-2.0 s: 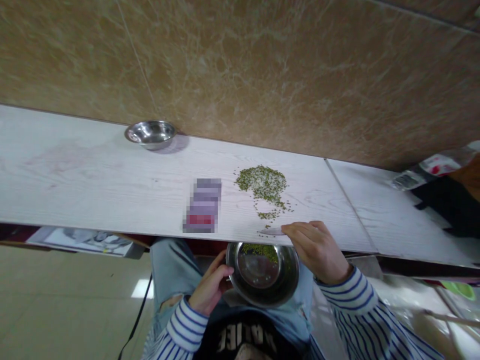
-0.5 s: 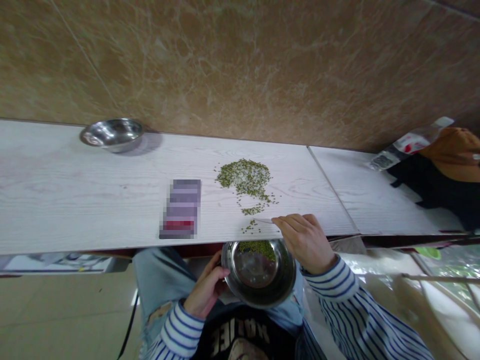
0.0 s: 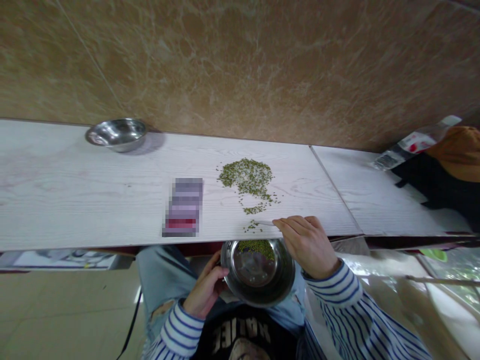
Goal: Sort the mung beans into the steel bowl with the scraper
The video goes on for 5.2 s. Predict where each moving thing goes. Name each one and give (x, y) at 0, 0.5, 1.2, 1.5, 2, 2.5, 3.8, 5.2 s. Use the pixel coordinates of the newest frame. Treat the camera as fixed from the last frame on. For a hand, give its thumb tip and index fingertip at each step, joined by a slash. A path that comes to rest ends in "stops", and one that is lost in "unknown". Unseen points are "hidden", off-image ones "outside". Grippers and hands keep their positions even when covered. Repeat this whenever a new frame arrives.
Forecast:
large steel bowl: (258, 269) (257, 269) (257, 270) (256, 270) (262, 268) (254, 270) (241, 276) (247, 266)
small metal scraper: (265, 222) (262, 224) (261, 227) (259, 221) (278, 221) (254, 227) (279, 243) (253, 200)
left hand: (227, 268)/(230, 251) (226, 269)/(228, 250) (226, 269)/(228, 251) (225, 269)/(227, 250) (233, 271)/(233, 251) (228, 277)/(229, 253) (220, 296)/(219, 278) (220, 263)/(219, 246)
right hand: (282, 231)/(273, 223) (280, 233)/(271, 225) (279, 235)/(268, 227) (278, 229)/(267, 222) (292, 234)/(284, 224) (264, 244)/(257, 229) (295, 257)/(287, 242) (264, 200)/(260, 199)

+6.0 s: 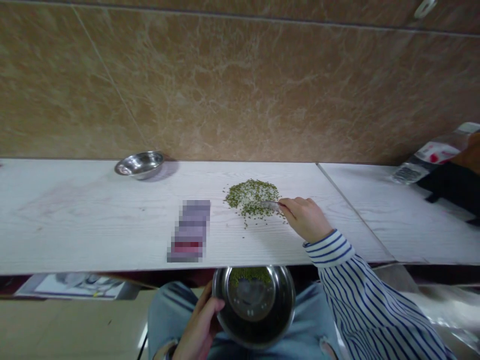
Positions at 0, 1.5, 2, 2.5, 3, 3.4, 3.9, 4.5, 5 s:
large steel bowl: (253, 302) (267, 299) stops
small metal scraper: (270, 205) (277, 223) (292, 237) (289, 240) (290, 239) (287, 236) (287, 232) stops
left hand: (223, 300)/(221, 276) (237, 293)/(234, 273) (232, 294)/(228, 271) (233, 293)/(229, 272) (236, 293)/(234, 272) (234, 291)/(231, 271) stops
right hand: (281, 206)/(278, 203) (289, 230)/(283, 223) (305, 245)/(297, 236) (302, 248)/(293, 240) (302, 249)/(292, 239) (301, 245)/(292, 237) (299, 240)/(292, 233) (299, 237)/(291, 230) (296, 238)/(288, 230)

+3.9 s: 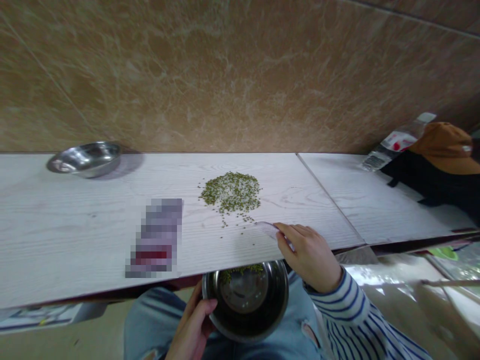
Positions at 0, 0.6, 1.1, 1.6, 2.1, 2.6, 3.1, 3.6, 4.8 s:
small metal scraper: (268, 227) (266, 227) (265, 226) (266, 223) (266, 221) (265, 219) (261, 222) (265, 217) (254, 223)
right hand: (280, 234)/(273, 227) (280, 231)/(272, 224) (277, 233)/(268, 225) (279, 229)/(272, 221) (279, 228)/(271, 220) (277, 225)/(270, 219) (274, 227)/(267, 221) (277, 222)/(270, 216) (269, 227)/(259, 221)

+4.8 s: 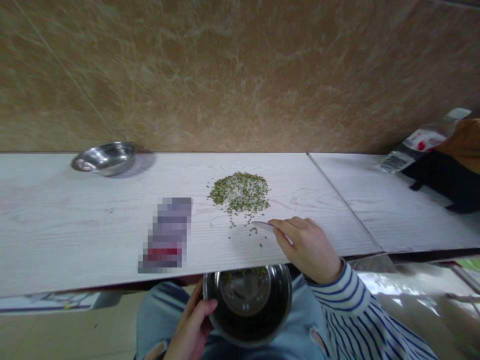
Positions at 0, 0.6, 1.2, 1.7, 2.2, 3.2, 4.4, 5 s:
large steel bowl: (247, 301) (245, 301) (240, 303) (243, 303) (243, 304) (242, 305) (238, 306) (257, 305)
small metal scraper: (263, 225) (258, 218) (252, 221) (249, 227) (245, 226) (241, 226) (234, 242) (259, 228)
left hand: (212, 296)/(210, 274) (210, 296)/(209, 275) (205, 298)/(205, 277) (206, 299)/(207, 275) (207, 301)/(207, 276) (205, 304)/(204, 277) (201, 306)/(201, 281) (221, 301)/(220, 276)
right hand: (278, 230)/(267, 223) (272, 223)/(264, 217) (265, 225)/(258, 218) (263, 230)/(255, 225) (262, 229)/(254, 225) (258, 230)/(250, 226) (250, 237)/(242, 239) (275, 235)/(267, 228)

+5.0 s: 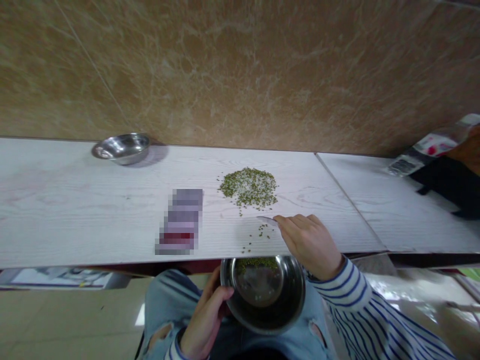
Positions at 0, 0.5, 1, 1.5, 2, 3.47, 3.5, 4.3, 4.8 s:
large steel bowl: (263, 291) (260, 290) (253, 292) (251, 296) (248, 291) (251, 284) stops
small metal scraper: (268, 220) (252, 238) (248, 259) (270, 242) (258, 217) (256, 187) (255, 188) (248, 201) (249, 206)
left hand: (229, 285)/(228, 263) (230, 287)/(229, 262) (225, 290)/(226, 267) (219, 300)/(221, 278) (217, 288)/(217, 266) (221, 276)/(215, 258) (221, 276)/(216, 258) (224, 280)/(218, 260) (223, 280)/(220, 260)
right hand: (283, 227)/(275, 221) (267, 250)/(258, 239) (264, 269)/(253, 258) (288, 254)/(278, 240) (269, 223)/(264, 216) (264, 189)/(261, 186) (264, 191)/(260, 188) (260, 203)/(255, 200) (260, 208)/(255, 204)

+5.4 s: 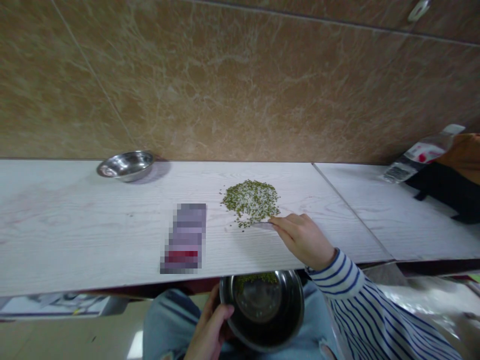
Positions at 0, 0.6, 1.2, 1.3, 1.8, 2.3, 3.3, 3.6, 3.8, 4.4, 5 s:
large steel bowl: (262, 307) (262, 307) (261, 306) (261, 306) (258, 306) (254, 305) (247, 304) (245, 303) (244, 304) (243, 303) (237, 303)
small metal scraper: (263, 224) (261, 226) (259, 226) (258, 226) (256, 223) (254, 222) (251, 214) (249, 213) (249, 213) (254, 214) (241, 215)
left hand: (230, 301)/(224, 278) (230, 301)/(225, 279) (229, 301)/(224, 280) (229, 302)/(224, 280) (227, 302)/(224, 281) (223, 301)/(220, 280) (215, 299)/(213, 279) (213, 297)/(211, 280) (212, 298)/(210, 279) (212, 298)/(210, 278) (206, 299)/(204, 279)
right hand: (276, 226)/(268, 221) (275, 228)/(267, 223) (273, 230)/(265, 225) (272, 229)/(264, 223) (269, 226)/(262, 221) (266, 224)/(260, 219) (260, 217)/(256, 212) (258, 216)/(255, 211) (258, 216)/(255, 212) (264, 217)/(260, 212) (251, 217)/(246, 212)

